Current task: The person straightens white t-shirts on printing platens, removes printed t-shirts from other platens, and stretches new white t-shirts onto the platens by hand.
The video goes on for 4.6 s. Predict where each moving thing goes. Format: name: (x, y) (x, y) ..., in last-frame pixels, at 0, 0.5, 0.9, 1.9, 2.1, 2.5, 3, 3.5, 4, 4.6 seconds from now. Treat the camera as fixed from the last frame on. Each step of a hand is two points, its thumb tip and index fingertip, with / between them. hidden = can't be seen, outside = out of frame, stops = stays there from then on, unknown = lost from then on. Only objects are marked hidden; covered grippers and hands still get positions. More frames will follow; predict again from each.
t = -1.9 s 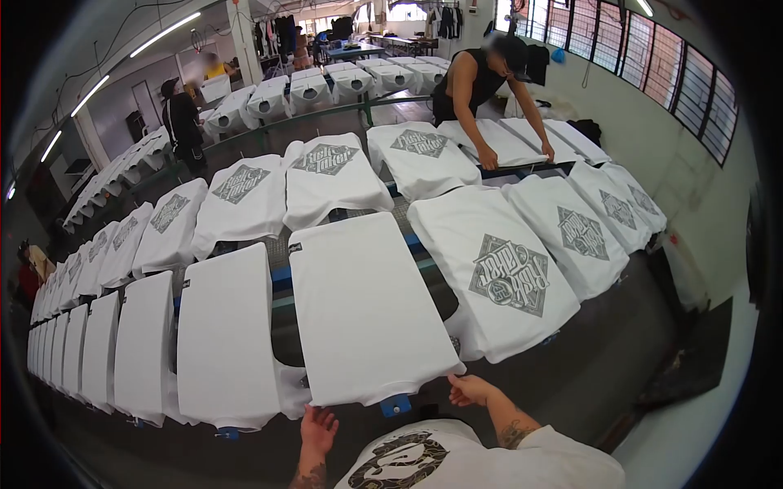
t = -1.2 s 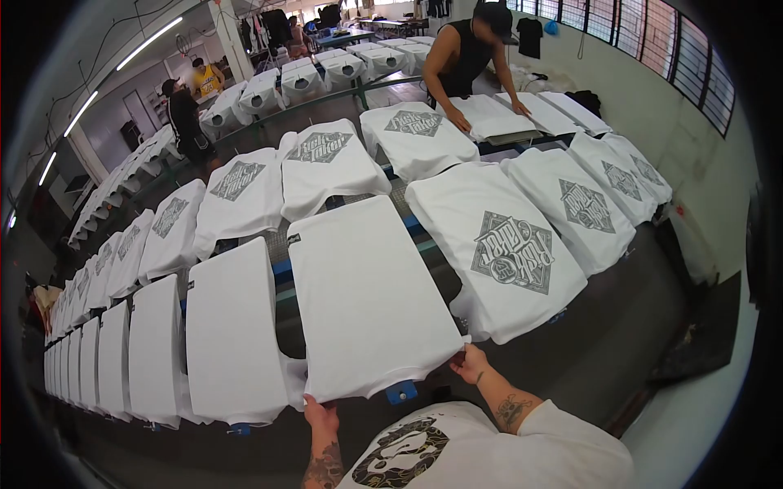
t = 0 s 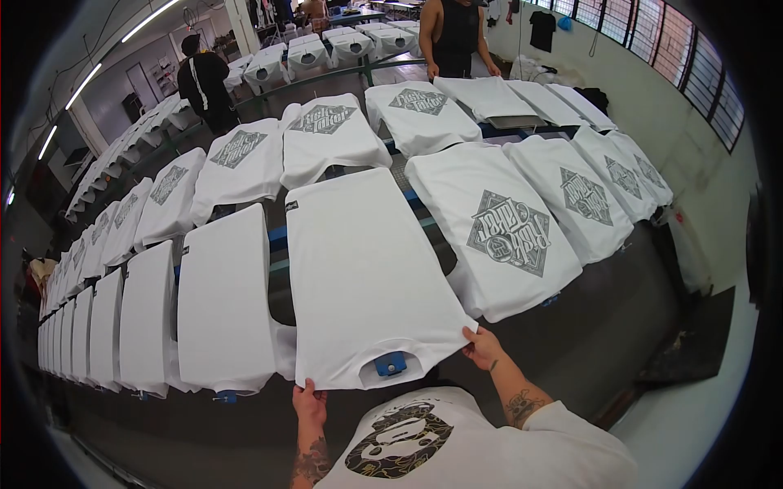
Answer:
left hand: (308, 378)/(307, 377) (301, 379)/(300, 374) (305, 377)/(304, 376) (371, 360)/(373, 347) (370, 369)/(373, 348) (357, 373)/(358, 375) (352, 353)/(357, 363) (356, 354)/(362, 355) (355, 356)/(361, 354) (306, 365)/(327, 367)
right hand: (464, 327)/(462, 327) (467, 327)/(465, 326) (464, 328)/(463, 331) (402, 349)/(391, 341) (404, 354)/(390, 342) (423, 358)/(422, 361) (415, 337)/(417, 347) (416, 338)/(414, 346) (415, 340)/(410, 344) (460, 324)/(453, 337)

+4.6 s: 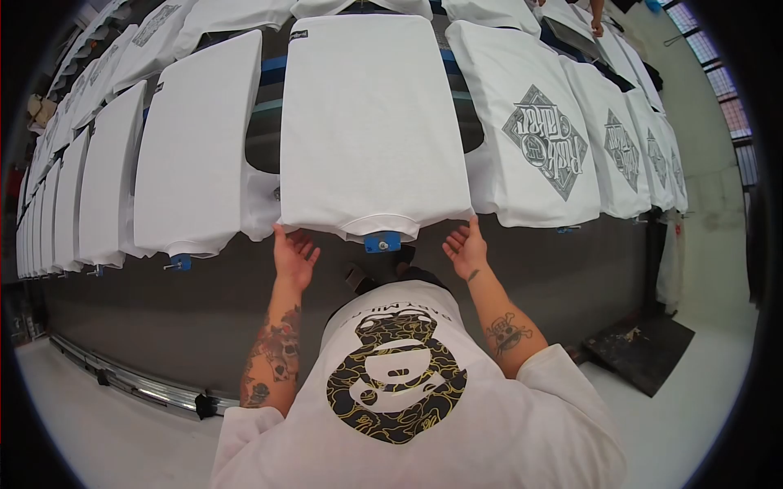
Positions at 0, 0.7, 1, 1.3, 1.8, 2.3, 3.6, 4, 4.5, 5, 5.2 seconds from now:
left hand: (279, 224)/(303, 229) (261, 229)/(279, 219) (267, 239)/(275, 235) (265, 242)/(270, 239) (265, 246)/(264, 247) (267, 246)/(266, 247) (267, 247)/(264, 250) (266, 247)/(264, 249) (263, 247)/(262, 248) (263, 245)/(261, 247) (271, 243)/(267, 246)
right hand: (471, 215)/(455, 226) (489, 213)/(477, 211) (485, 219)/(481, 219) (487, 217)/(484, 220) (492, 220)/(490, 219) (496, 221)/(490, 221) (497, 222)/(491, 225) (496, 223)/(492, 226) (495, 224)/(491, 228) (493, 226)/(488, 229) (487, 225)/(482, 230)

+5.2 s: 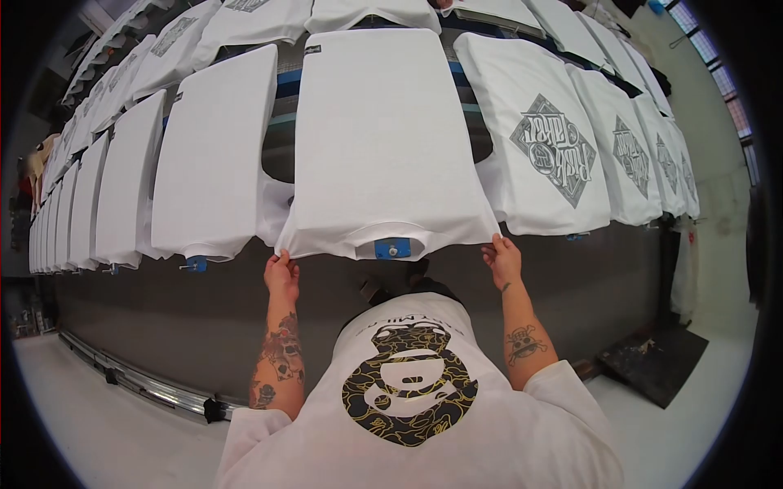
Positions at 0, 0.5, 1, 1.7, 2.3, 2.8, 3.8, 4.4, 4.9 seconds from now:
white t-shirt: (384, 138) (382, 132) (380, 129) (371, 131) (375, 128) stops
left hand: (285, 248)/(281, 251) (306, 182)/(290, 178) (315, 122)/(294, 113) (295, 48)/(300, 56) (318, 42)/(305, 38) (311, 155)/(297, 155) (285, 206)/(296, 212) (338, 177)/(306, 168) (447, 174)/(412, 163)
right hand: (496, 233)/(491, 238) (477, 187)/(490, 175) (463, 148)/(473, 135) (449, 45)/(445, 50) (422, 34)/(428, 26) (404, 55)/(407, 38) (443, 202)/(438, 171) (470, 205)/(465, 177) (587, 160)/(587, 149)

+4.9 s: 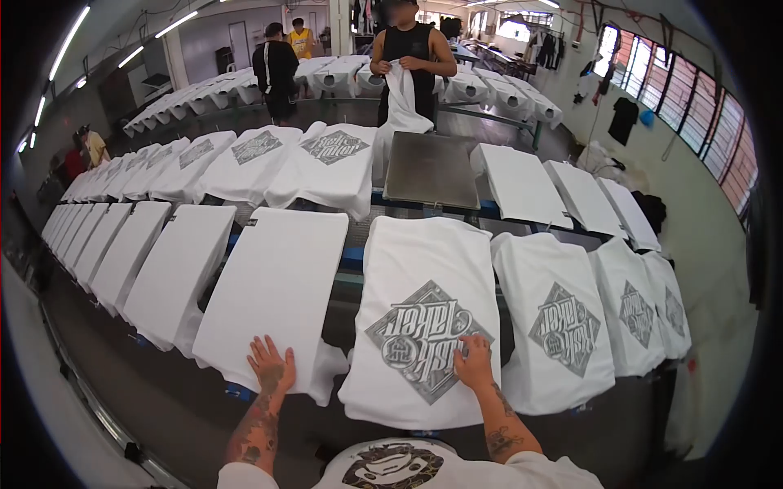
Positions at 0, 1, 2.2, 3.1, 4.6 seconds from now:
white t-shirt with diamond print: (426, 315) (420, 318) (442, 319) (543, 406) (479, 482)
left hand: (289, 352)/(263, 337) (343, 387)/(357, 390) (417, 419)/(409, 409) outside outside
right hand: (457, 353)/(461, 340) (482, 332)/(487, 322) (370, 281)/(374, 275) (719, 374)/(719, 358) outside

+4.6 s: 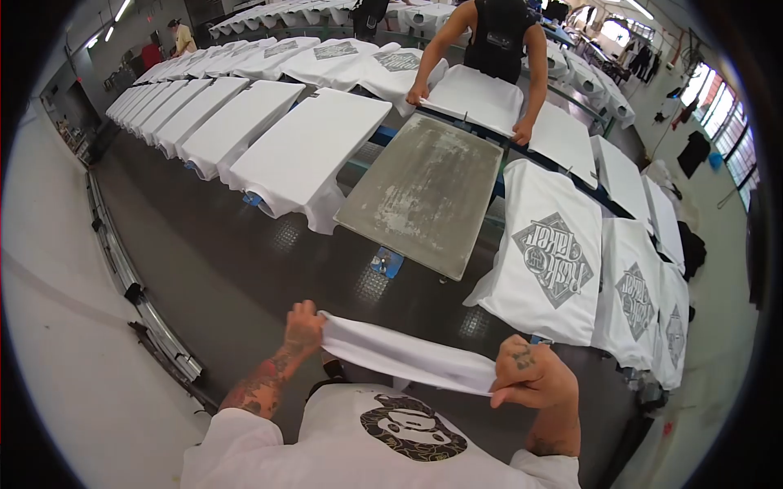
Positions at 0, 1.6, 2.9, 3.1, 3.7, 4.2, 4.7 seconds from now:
white t-shirt with diamond print: (410, 357) (440, 181) (430, 184) (429, 192) (424, 186) (421, 193) (424, 197)
left hand: (321, 328)/(325, 321) (410, 99)/(409, 92) (342, 202)/(338, 212) (325, 216)/(339, 238) (333, 220)/(330, 230) (321, 230)/(319, 240) (327, 241)/(327, 250)
right hand: (490, 409)/(496, 396) (522, 147)/(522, 156) (476, 223)/(482, 226) (464, 278)/(461, 292) (478, 288)/(472, 291) (475, 306)/(469, 309) (463, 308)/(457, 312)

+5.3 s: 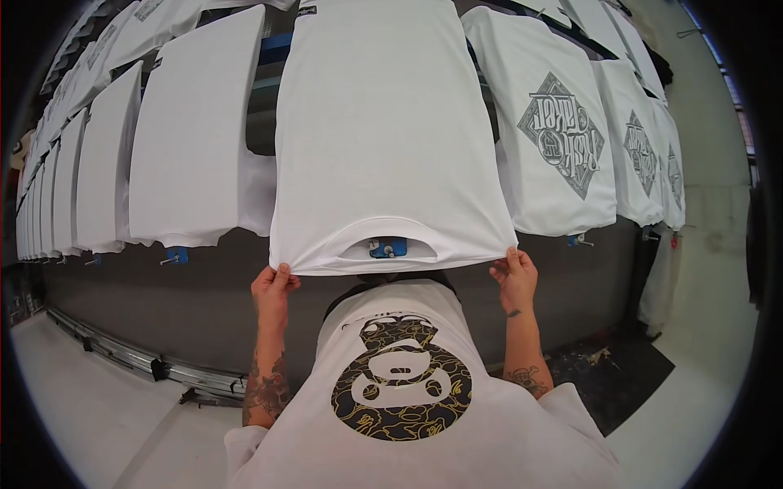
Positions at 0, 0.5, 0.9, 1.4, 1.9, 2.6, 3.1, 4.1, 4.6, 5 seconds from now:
white t-shirt with diamond print: (385, 120) (380, 114) (382, 109) (373, 118) (381, 119) (379, 118) (378, 117) (393, 105) (389, 80) (384, 71)
left hand: (283, 263)/(291, 269) (296, 245)/(303, 254) (284, 225)/(299, 224) (252, 235)/(261, 228) (257, 235)/(263, 236) (258, 235)/(263, 237) (256, 236)/(262, 237) (275, 178)/(272, 182) (295, 90)/(291, 104) (295, 84)/(287, 86)
right hand: (513, 247)/(506, 253) (488, 232)/(484, 236) (490, 214)/(473, 219) (505, 219)/(502, 216) (503, 228)/(503, 226) (505, 228)/(504, 227) (506, 228)/(506, 228) (499, 148)/(493, 155) (458, 78)/(443, 82) (472, 70)/(461, 75)

